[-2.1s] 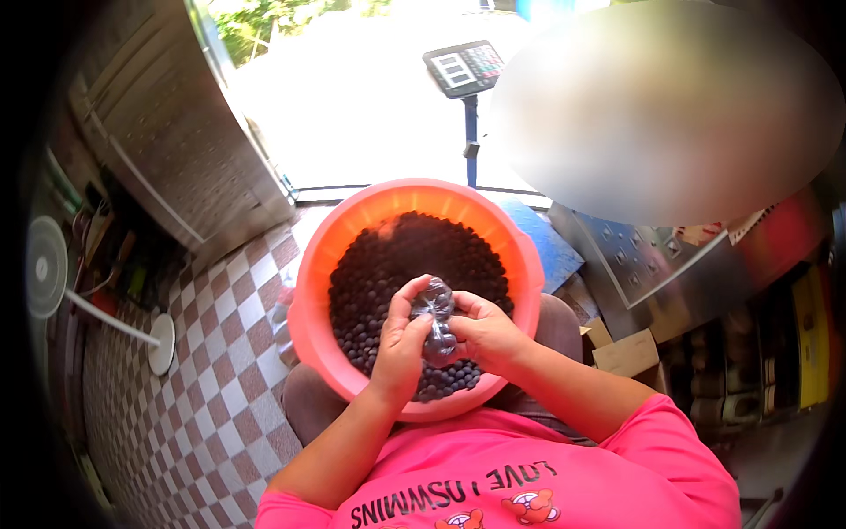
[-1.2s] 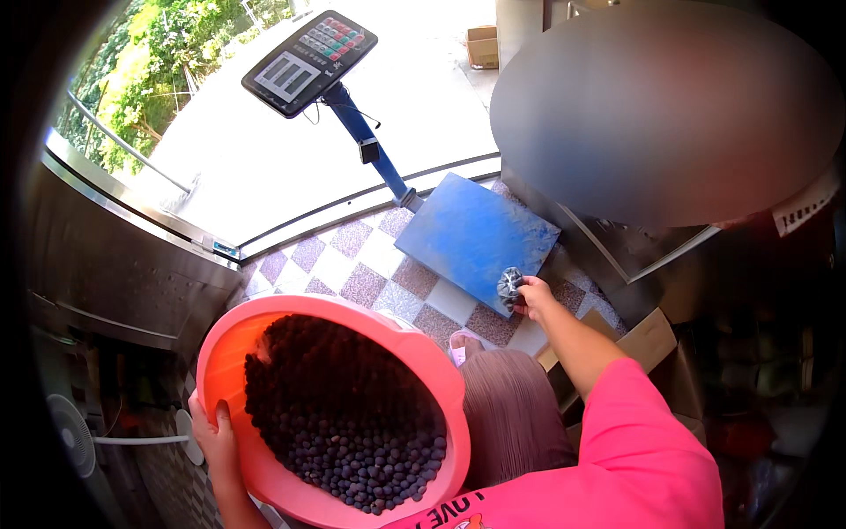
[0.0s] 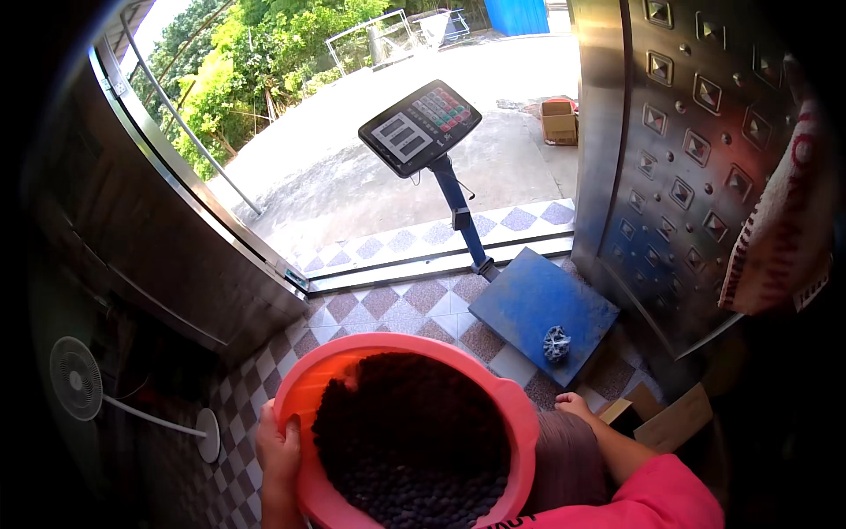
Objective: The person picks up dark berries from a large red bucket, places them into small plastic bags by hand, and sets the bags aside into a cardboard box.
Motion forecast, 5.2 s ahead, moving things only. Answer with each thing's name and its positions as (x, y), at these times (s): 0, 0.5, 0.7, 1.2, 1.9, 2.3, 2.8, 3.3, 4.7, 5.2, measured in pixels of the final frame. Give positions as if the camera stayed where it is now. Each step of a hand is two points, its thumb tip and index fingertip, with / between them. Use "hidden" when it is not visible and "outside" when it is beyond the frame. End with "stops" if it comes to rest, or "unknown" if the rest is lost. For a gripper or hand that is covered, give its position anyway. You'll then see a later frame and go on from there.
small tied plastic bag of berries: (556, 345) (556, 345) (556, 345) (556, 345) (549, 354) (597, 376) (678, 463) hidden hidden hidden
left hand: (293, 417)/(282, 400) (290, 410)/(281, 394) (281, 413)/(270, 400) (268, 415)/(261, 402) (260, 416)/(255, 402) (249, 400)/(243, 386) (243, 385)/(240, 372) (252, 396)/(232, 378) (250, 414)/(243, 399) (247, 414)/(240, 397)
right hand: (554, 404)/(554, 396) (551, 409)/(550, 404) (557, 394)/(560, 391) (559, 348)/(572, 339) (544, 358)/(550, 354) (591, 375)/(586, 365) (679, 463)/(676, 456) (654, 455)/(655, 451) (563, 355)/(567, 359) (563, 357)/(569, 362)

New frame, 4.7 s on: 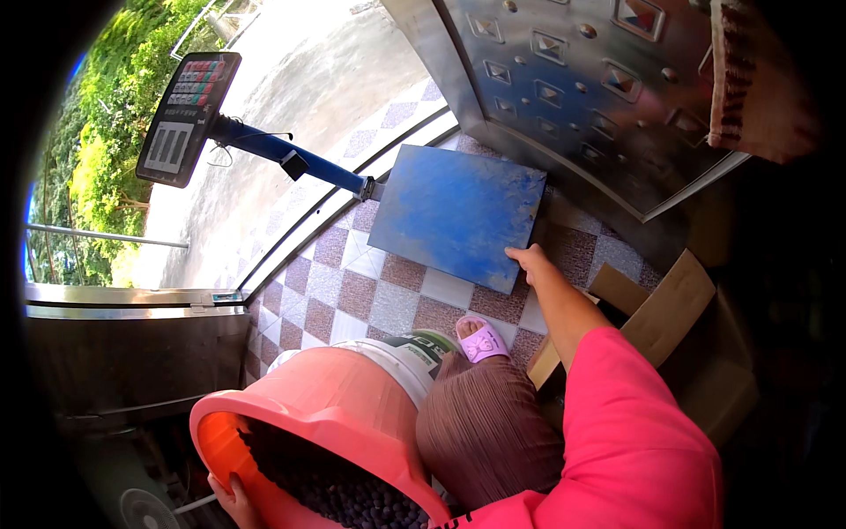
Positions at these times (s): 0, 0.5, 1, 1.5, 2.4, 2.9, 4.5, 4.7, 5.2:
small clear plastic bag: hidden hidden hidden hidden hidden hidden (582, 341) (583, 349) (572, 387)
blue platform scale with keypad display: (358, 185) (357, 185) (368, 187) (383, 189) (389, 196) stops
right hand: (504, 250)/(514, 249) (504, 253)/(516, 253) (514, 270)/(526, 270) (521, 297)/(532, 298) (533, 291)/(544, 299) (538, 355)/(526, 340) (594, 354)/(591, 330) (596, 367)/(590, 343) (593, 384)/(589, 382)

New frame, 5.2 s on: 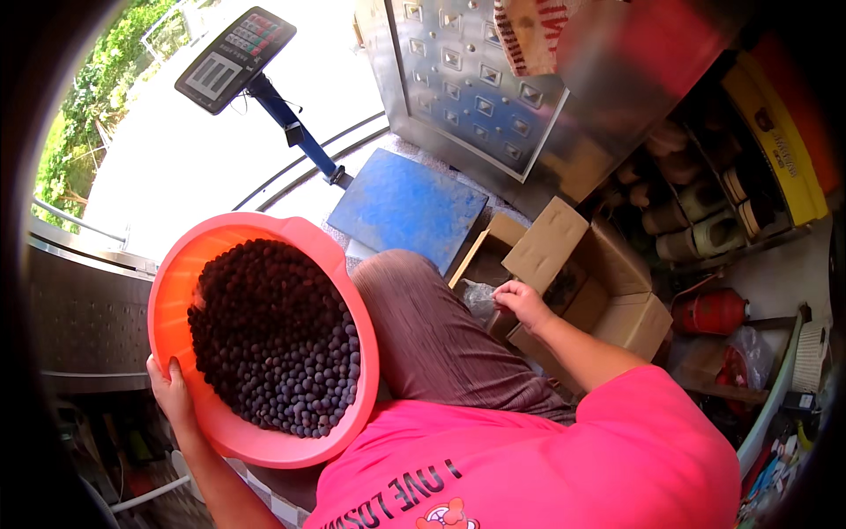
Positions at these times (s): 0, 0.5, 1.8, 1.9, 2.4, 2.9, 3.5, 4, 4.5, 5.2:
small clear plastic bag: (480, 300) (497, 250) (265, 364) (259, 369) (281, 375) (272, 376) (278, 380) (271, 380) (271, 378) (268, 389)
left hand: (168, 357)/(159, 348) (167, 364)/(151, 349) (263, 383)/(256, 380) (266, 387)/(256, 383) (267, 394)/(265, 386) (267, 394)/(266, 385) (243, 389)/(250, 394) (240, 384)/(248, 387) (242, 380)/(249, 384) (247, 381)/(255, 378)
right hand: (497, 295)/(494, 295) (532, 233)/(534, 248) (295, 322)/(293, 315) (281, 367)/(282, 360) (278, 363)/(281, 356) (275, 356)/(277, 350) (293, 347)/(294, 344) (293, 301)/(289, 284) (313, 318)/(310, 308) (265, 364)/(270, 370)

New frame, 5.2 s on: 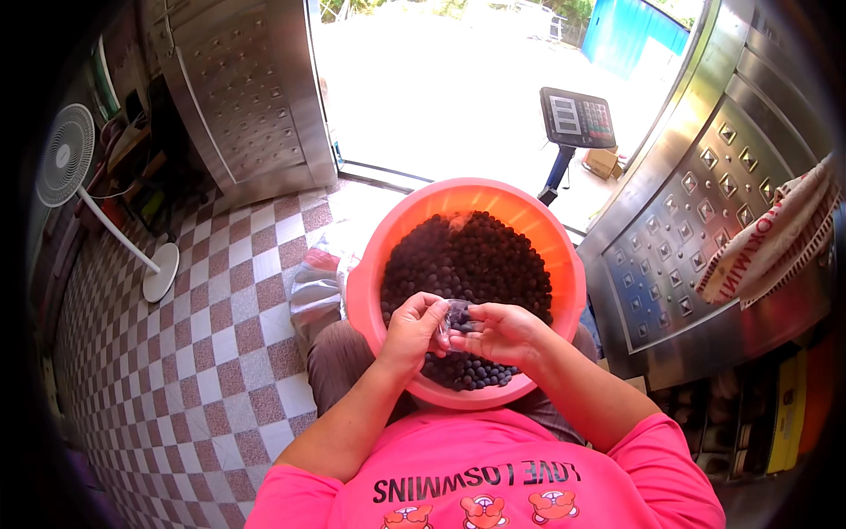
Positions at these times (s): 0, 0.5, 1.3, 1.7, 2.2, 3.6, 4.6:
handful of dark berries: hidden hidden hidden (518, 316) (471, 307) hidden hidden
right hand: (470, 307)/(456, 313) (516, 319)/(522, 312) (499, 346)/(513, 337) (516, 289)/(504, 299) (481, 284)/(471, 283) (485, 364)/(497, 353) (473, 290)/(467, 289)

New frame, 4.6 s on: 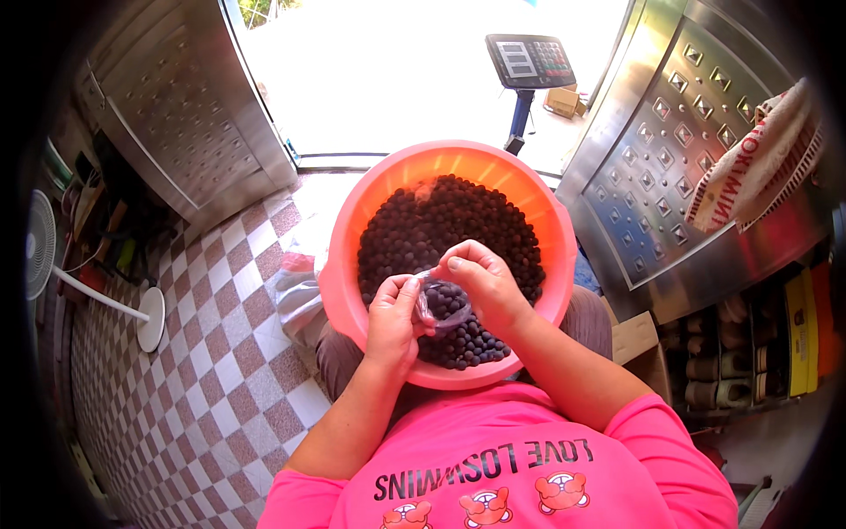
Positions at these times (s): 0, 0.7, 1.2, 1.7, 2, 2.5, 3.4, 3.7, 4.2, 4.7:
small clear plastic bag: (443, 303) (443, 302) (444, 301) (442, 303) (442, 302) (447, 298) (453, 306) (462, 296) (466, 281) (474, 295)
left hand: (413, 278)/(419, 279) (412, 280)/(418, 282) (413, 279)/(419, 280) (417, 278)/(424, 281) (416, 279)/(423, 281) (416, 279)/(422, 283) (437, 288)/(438, 291) (418, 279)/(422, 270) (429, 273)/(433, 266) (446, 288)/(452, 279)
right hand: (453, 262)/(447, 262) (477, 350)/(488, 336) (479, 339)/(489, 327) (451, 273)/(442, 274) (455, 281)/(444, 273) (488, 343)/(488, 327) (463, 268)/(459, 263) (494, 271)/(490, 266) (523, 261)/(517, 255) (523, 278)/(521, 271)

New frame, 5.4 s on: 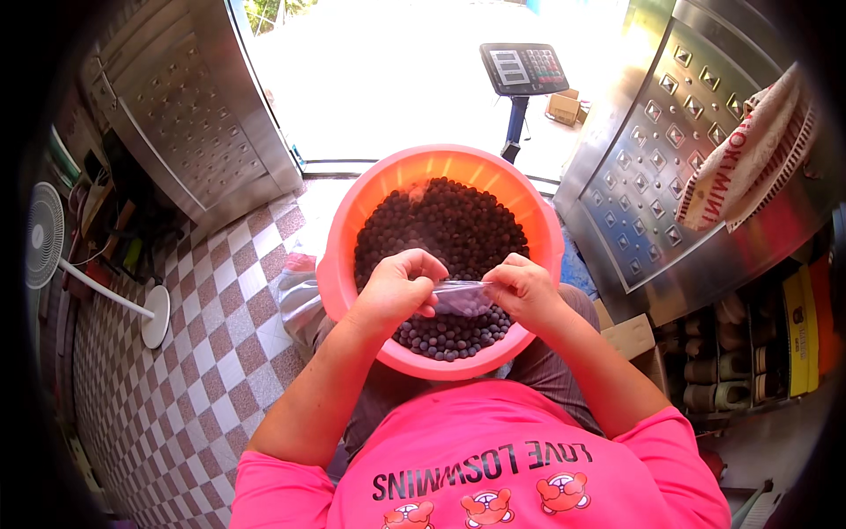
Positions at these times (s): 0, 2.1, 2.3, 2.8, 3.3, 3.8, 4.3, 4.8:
small clear plastic bag: (461, 298) (465, 291) (467, 288) (475, 282) (468, 306) (469, 295) (466, 304) (453, 300)
left hand: (432, 285)/(443, 274) (477, 297)/(478, 290) (473, 294)/(473, 290) (468, 294)/(471, 295) (474, 295)/(477, 304) (474, 293)/(477, 292) (470, 292)/(473, 294) (456, 290)/(461, 268)
right hand: (492, 294)/(490, 284) (469, 279)/(463, 276) (478, 270)/(474, 267) (505, 258)/(501, 250) (487, 293)/(491, 292) (484, 289)/(472, 268) (481, 287)/(477, 279) (467, 278)/(471, 271)

